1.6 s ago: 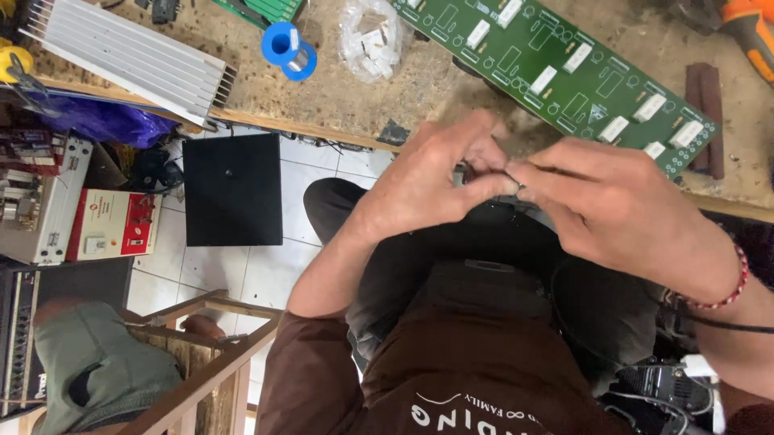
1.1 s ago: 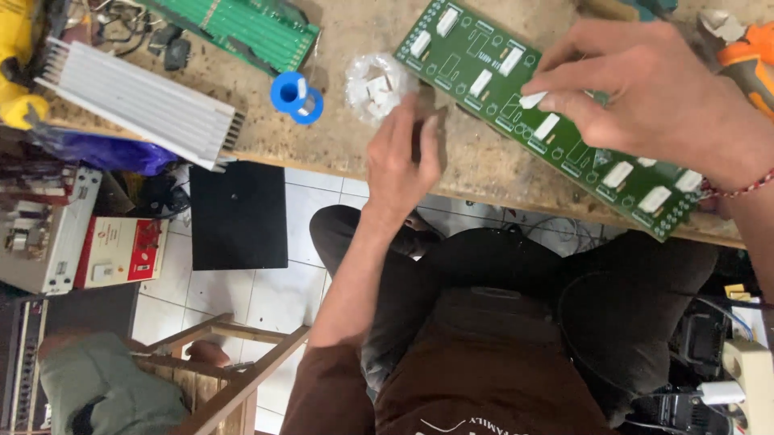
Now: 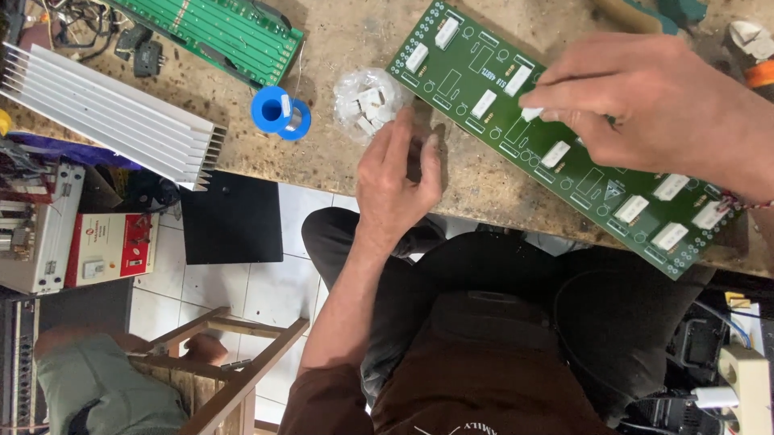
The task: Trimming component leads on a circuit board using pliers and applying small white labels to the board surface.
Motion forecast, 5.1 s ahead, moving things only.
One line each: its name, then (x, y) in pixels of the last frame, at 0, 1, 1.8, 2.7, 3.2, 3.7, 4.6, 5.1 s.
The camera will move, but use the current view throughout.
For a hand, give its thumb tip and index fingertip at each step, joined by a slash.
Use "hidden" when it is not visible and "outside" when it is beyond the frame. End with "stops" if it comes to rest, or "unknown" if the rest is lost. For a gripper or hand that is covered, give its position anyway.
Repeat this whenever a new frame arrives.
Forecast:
white rectangular ceramic resistor: (532, 112) (527, 112) (522, 114) hidden hidden hidden hidden (516, 132)
right hand: (559, 105)/(528, 100) (542, 103)/(524, 102) (564, 115)/(521, 130) (514, 130)/(520, 126) (517, 124)/(518, 123) (511, 134)/(511, 124) (511, 138)/(511, 131) (541, 163)/(521, 124)

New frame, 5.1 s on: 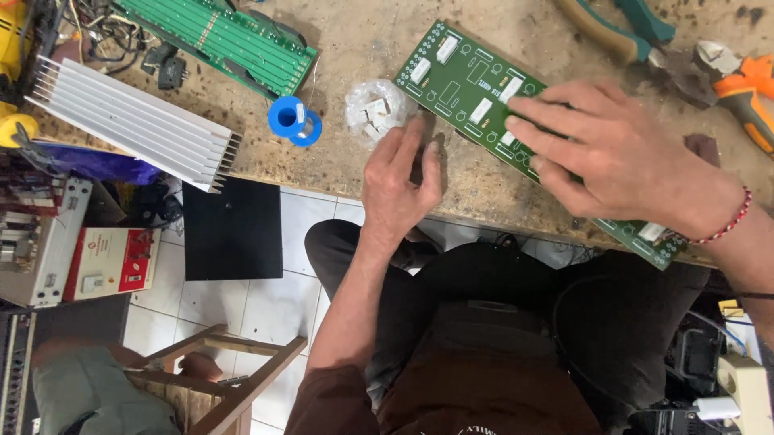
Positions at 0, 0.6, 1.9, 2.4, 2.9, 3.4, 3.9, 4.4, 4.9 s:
white rectangular ceramic resistor: hidden hidden hidden hidden hidden (391, 124) (529, 241) (595, 287) (592, 294)
left hand: (430, 148)/(425, 124) (494, 153)/(511, 135) (492, 140)/(504, 137) (491, 142)/(507, 133) (358, 129)/(373, 114) (372, 128)/(385, 97) (509, 245)/(517, 244) (585, 297)/(589, 270) (577, 294)/(592, 281)
right hand: (532, 163)/(513, 128) (532, 166)/(523, 137) (534, 182)/(523, 133) (524, 187)/(530, 127) (568, 189)/(578, 141) (582, 221)/(578, 182) (572, 264)/(583, 236) (604, 294)/(612, 287) (606, 300)/(608, 298)

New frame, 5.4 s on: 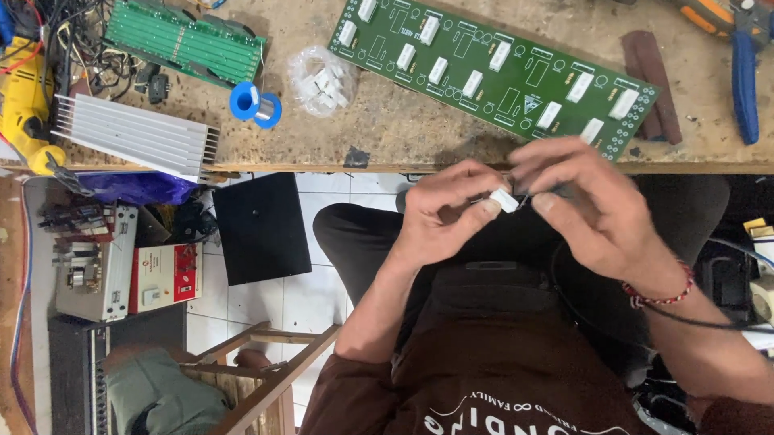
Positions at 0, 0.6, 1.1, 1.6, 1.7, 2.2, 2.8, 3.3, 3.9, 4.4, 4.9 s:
white rectangular ceramic resistor: (504, 201) (509, 198) (507, 203) (508, 204) (507, 201) (511, 211) (515, 214) (511, 215) (501, 202) (468, 109) (458, 59)
left hand: (498, 205)/(507, 186) (515, 214)/(517, 184) (514, 216)/(510, 186) (510, 208)/(500, 178) (508, 205)/(495, 177) (505, 211)/(502, 186) (513, 226)/(520, 199) (511, 223)/(512, 209) (495, 211)/(502, 188) (461, 120)/(452, 88) (450, 68)/(439, 43)
right hand: (534, 205)/(528, 191) (540, 198)/(530, 203) (522, 213)/(522, 192) (517, 209)/(525, 203) (515, 210)/(522, 195) (518, 215)/(526, 214) (535, 214)/(528, 201) (537, 209)/(523, 204) (519, 204)/(505, 187) (485, 121)/(472, 111) (473, 63)/(471, 47)

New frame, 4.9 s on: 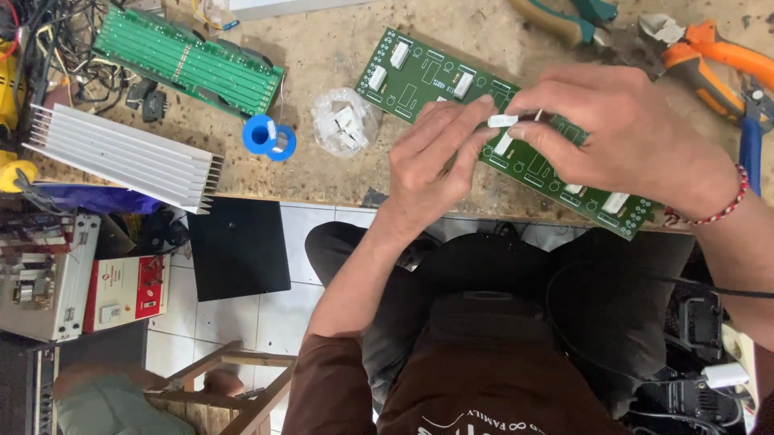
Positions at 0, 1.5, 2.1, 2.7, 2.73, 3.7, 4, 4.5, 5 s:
white rectangular ceramic resistor: (503, 121) (503, 83) hidden hidden hidden hidden (491, 105) (494, 101) (498, 93)
left hand: (492, 127)/(490, 107) (376, 128)/(354, 92) (376, 128)/(353, 91) (375, 132)/(352, 91) (375, 131)/(353, 91) (378, 131)/(354, 93) (375, 132)/(359, 99) (441, 158)/(431, 116) (485, 147)/(493, 100)
right hand: (517, 126)/(517, 111) (542, 67)/(513, 75) (531, 89)/(500, 92) (536, 89)/(499, 96) (535, 88)/(498, 95) (513, 93)/(505, 101) (531, 87)/(500, 95) (517, 47)/(507, 41) (501, 83)/(497, 83)

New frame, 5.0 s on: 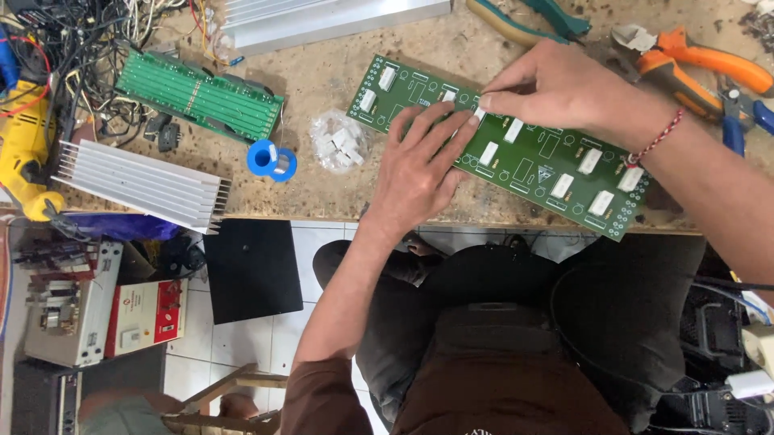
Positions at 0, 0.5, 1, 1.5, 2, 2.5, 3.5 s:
left hand: (470, 162)/(475, 118) (469, 165)/(471, 126) (463, 166)/(453, 118) (462, 163)/(448, 117) (465, 166)/(437, 112) (464, 168)/(454, 120) (467, 175)/(473, 128)
right hand: (482, 102)/(479, 102) (498, 110)/(476, 107) (509, 113)/(473, 117) (516, 112)/(473, 119) (507, 111)/(475, 118) (507, 94)/(478, 95) (481, 113)/(500, 120)

